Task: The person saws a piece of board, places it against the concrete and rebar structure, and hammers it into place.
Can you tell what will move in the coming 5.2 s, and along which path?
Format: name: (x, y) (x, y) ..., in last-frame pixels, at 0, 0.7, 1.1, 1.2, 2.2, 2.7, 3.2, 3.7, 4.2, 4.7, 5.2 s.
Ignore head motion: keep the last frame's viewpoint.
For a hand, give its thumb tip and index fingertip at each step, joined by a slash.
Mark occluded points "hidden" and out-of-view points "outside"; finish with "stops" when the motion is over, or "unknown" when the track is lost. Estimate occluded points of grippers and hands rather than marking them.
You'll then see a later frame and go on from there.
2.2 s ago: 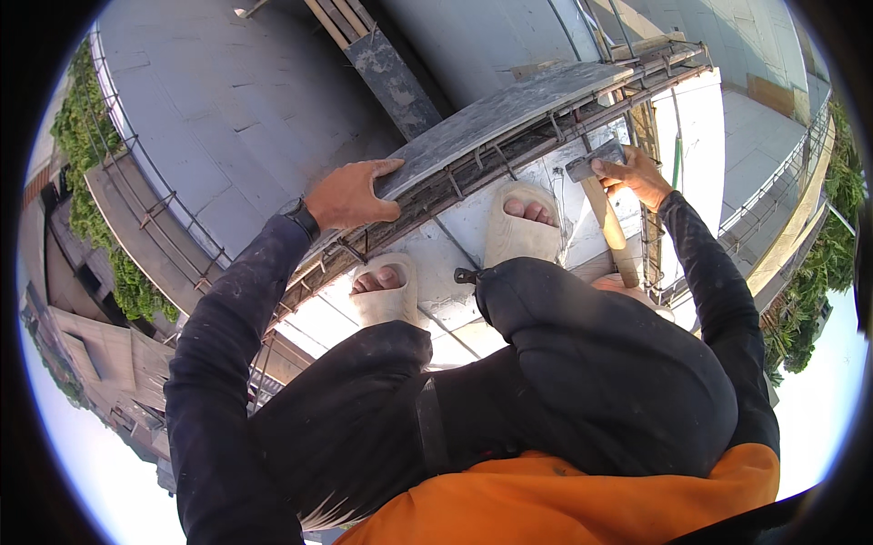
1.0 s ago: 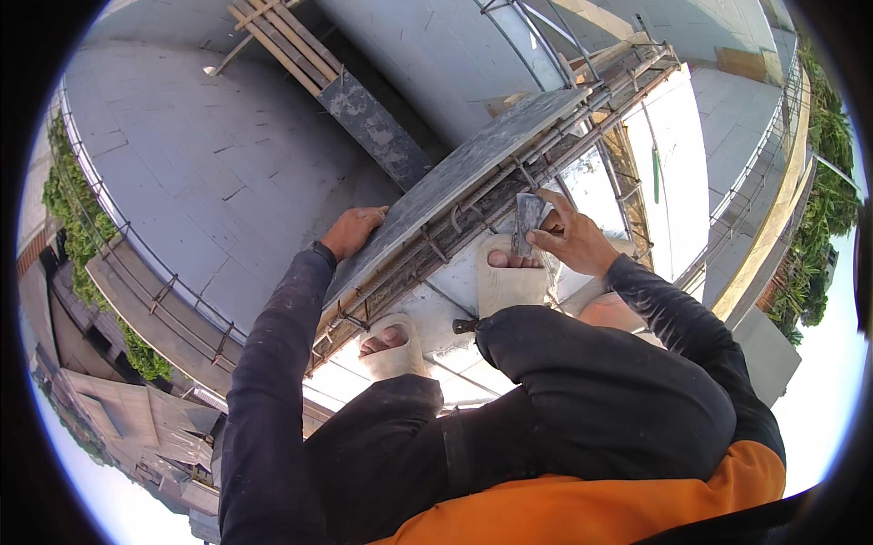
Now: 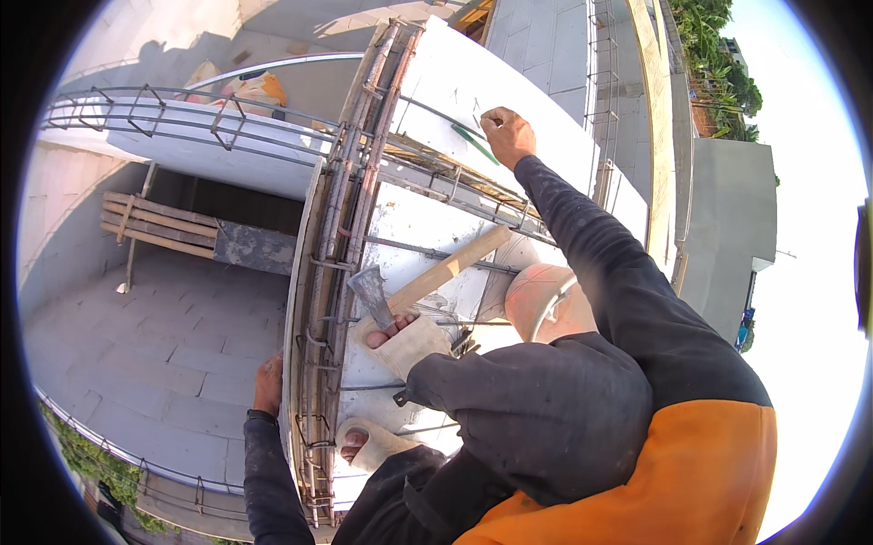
hatchet with wooden handle: (426, 283) (426, 283) (426, 283) (426, 283) (426, 283) (431, 268) (425, 278) (299, 315) (261, 345) (258, 343) (250, 344)
dark grey plywood board: (296, 307) (268, 348) (268, 397) (270, 400) (270, 388) (268, 372) (275, 363) (276, 371) (273, 393) stops
small metal nail: (488, 123) (301, 111) (267, 345) (282, 342) (292, 344) (291, 343) hidden hidden hidden hidden hidden
right hand: (484, 121)/(483, 120) (309, 110)/(306, 105) (267, 344)/(264, 336) (277, 344)/(270, 335) (223, 350)/(214, 338) (465, 263)/(442, 236) (474, 272)/(460, 254) (255, 337)/(264, 301) (270, 350)/(252, 332) (264, 350)/(245, 328) (258, 351)/(241, 329)

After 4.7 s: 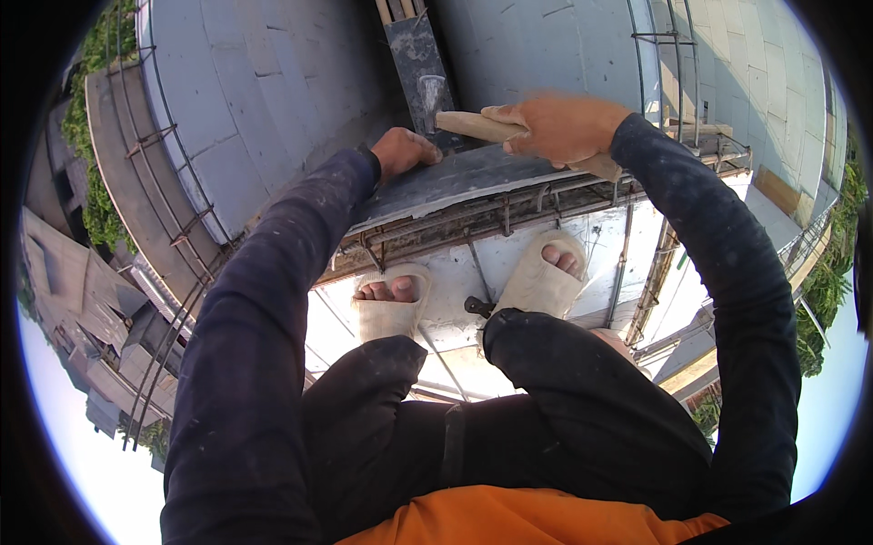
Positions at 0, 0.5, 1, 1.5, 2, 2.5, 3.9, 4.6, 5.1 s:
hatchet with wooden handle: (488, 129) (485, 120) (478, 127) (476, 101) (480, 145) (477, 149) (581, 96) (621, 288) (627, 296)
dark grey plywood board: (471, 174) (471, 176) (469, 176) (471, 173) (468, 179) (468, 180) (504, 145) stops
left hand: (435, 159)/(438, 157) (436, 160)/(436, 156) (431, 164)/(436, 157) (425, 168)/(435, 163) (421, 169)/(434, 163) (418, 171)/(431, 163) (405, 171)/(420, 163) (498, 192)/(516, 144) (501, 186)/(497, 146)
right hand: (505, 145)/(491, 106) (505, 140)/(489, 102) (498, 149)/(483, 107) (498, 126)/(482, 82) (497, 143)/(482, 101) (501, 158)/(477, 121) (582, 152)/(584, 98) (577, 303)/(574, 309) (648, 252)/(633, 255)

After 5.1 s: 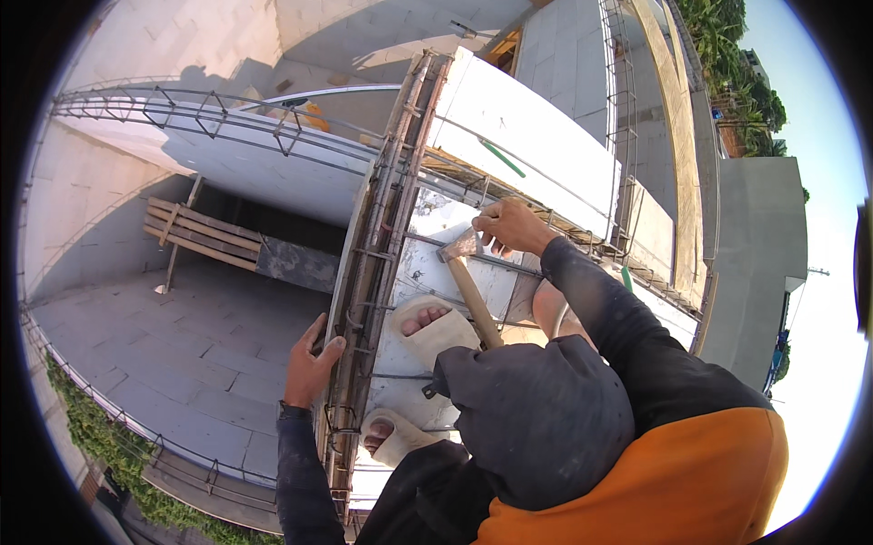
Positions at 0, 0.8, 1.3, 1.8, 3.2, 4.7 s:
hatchet with wooden handle: (468, 289) (468, 289) (468, 289) (468, 289) (498, 250) (325, 160)
small metal nail: hidden hidden hidden (359, 243) hidden (372, 189)
left hand: (338, 339)/(325, 316) (290, 329)/(290, 319) (298, 308)/(296, 296) (352, 249)/(352, 237) (357, 193)/(362, 194) (369, 193)/(373, 191)
right hand: (478, 220)/(480, 231) (515, 126)/(523, 128) (535, 115)/(532, 123) (365, 248)/(371, 245) (501, 281)/(507, 250) (371, 154)/(358, 143)

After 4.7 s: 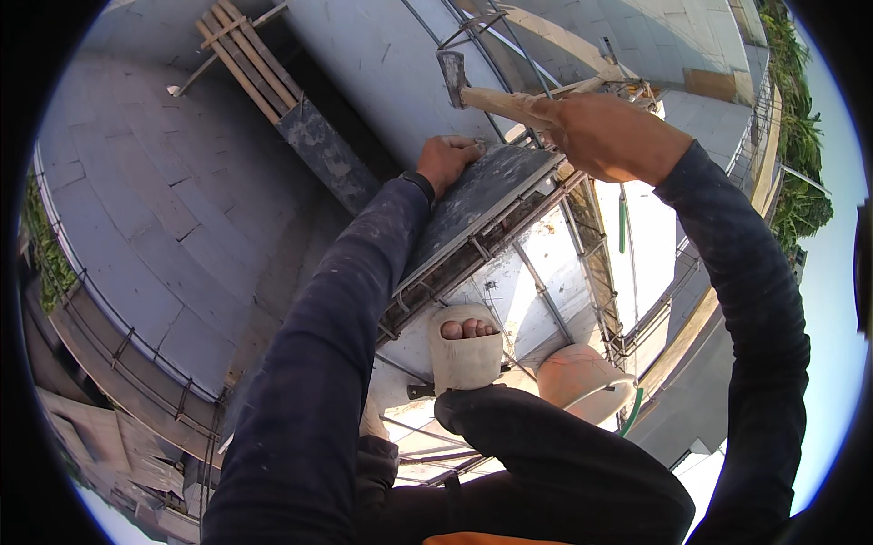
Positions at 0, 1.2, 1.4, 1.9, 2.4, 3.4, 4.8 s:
hatchet with wooden handle: (511, 106) (493, 82) (517, 139) (520, 134) (510, 111) (519, 143) (507, 90)
left hand: (477, 151)/(478, 150) (446, 172)/(449, 178) (446, 177)/(448, 179) (445, 175)/(442, 181) (444, 179)/(448, 180) (441, 176)/(440, 176) (441, 178)/(441, 179)
right hand: (551, 139)/(537, 111) (545, 117)/(522, 83) (545, 134)/(527, 105) (550, 146)/(540, 122) (546, 133)/(533, 104) (555, 141)/(531, 120) (542, 135)/(527, 108)

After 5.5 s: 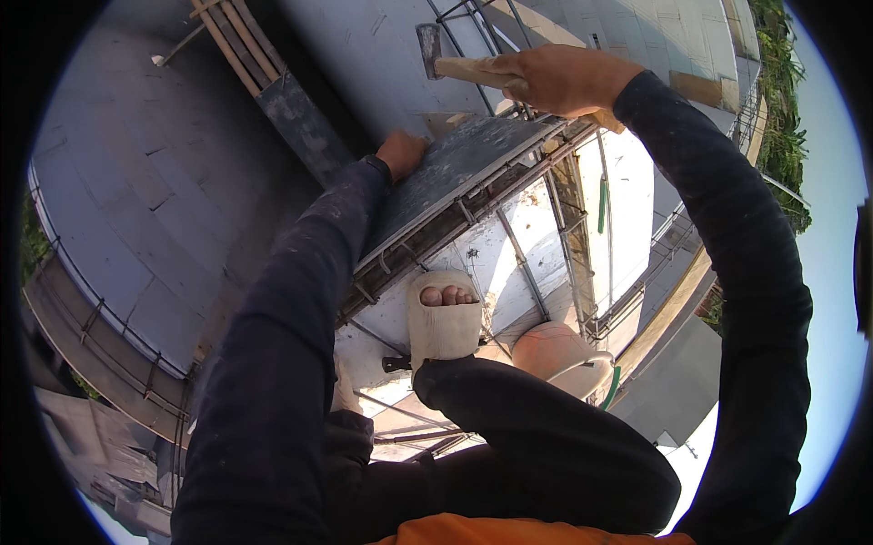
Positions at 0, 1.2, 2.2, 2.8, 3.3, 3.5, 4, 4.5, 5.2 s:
hatchet with wooden handle: (484, 72) (521, 295) (499, 280) (499, 280) (499, 280) (499, 280) (531, 253) (545, 261) (329, 179)
small metal nail: hidden hidden hidden hidden hidden (186, 317) (219, 330) stops
left hand: (425, 146)/(417, 150) (319, 198)/(306, 192) (152, 364)/(151, 355) (124, 485)/(104, 456) (139, 342)/(141, 324) (188, 319)/(189, 315) (219, 333)/(221, 331) (219, 335)/(223, 335) (218, 340)/(222, 337)
right hand: (510, 114)/(494, 90) (481, 344)/(515, 295) (652, 156)/(647, 158) (71, 438)/(72, 395) (182, 384)/(176, 314) (482, 349)/(494, 319) (516, 303)/(527, 285) (534, 270)/(541, 267) (328, 277)/(341, 199)

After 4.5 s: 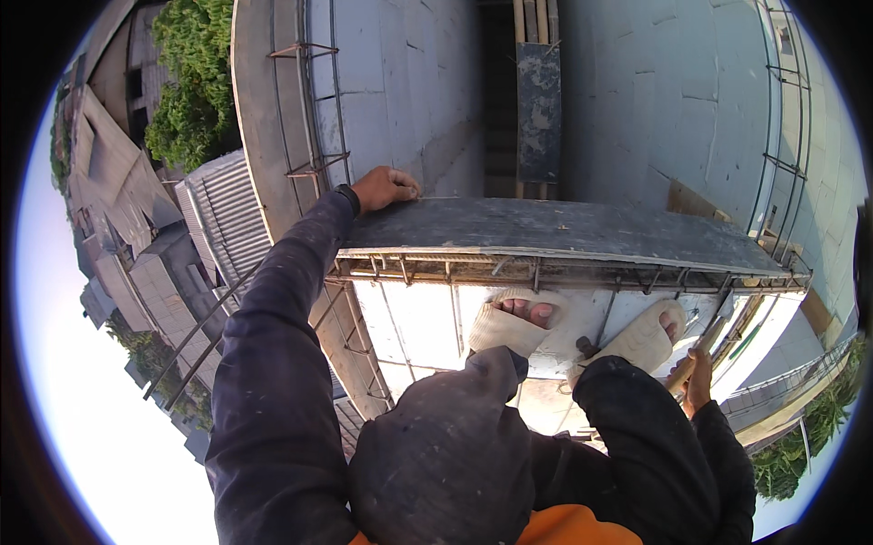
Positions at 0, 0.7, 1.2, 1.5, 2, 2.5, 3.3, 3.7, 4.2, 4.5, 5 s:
hatchet with wooden handle: (700, 349) (746, 212) (670, 160) (663, 186) (593, 175) (467, 183) (451, 197) (446, 196) (448, 186) (467, 176) (458, 188)
left hand: (413, 194)/(414, 197) (404, 197)/(407, 198) (404, 197)/(406, 199) (404, 198)/(406, 199) (411, 198)/(412, 199) (410, 197)/(410, 197) (410, 201)/(410, 201) (410, 200)/(411, 197) (409, 199)/(409, 197) (415, 230)/(403, 202) (378, 247)/(396, 219)
right hand: (693, 349)/(692, 351) (745, 267)/(748, 229) (706, 244)/(703, 176) (701, 263)/(697, 205) (639, 244)/(630, 187) (498, 210)/(490, 172) (476, 211)/(473, 172) (469, 202)/(470, 163) (467, 217)/(466, 177) (482, 201)/(486, 165) (465, 210)/(472, 172)

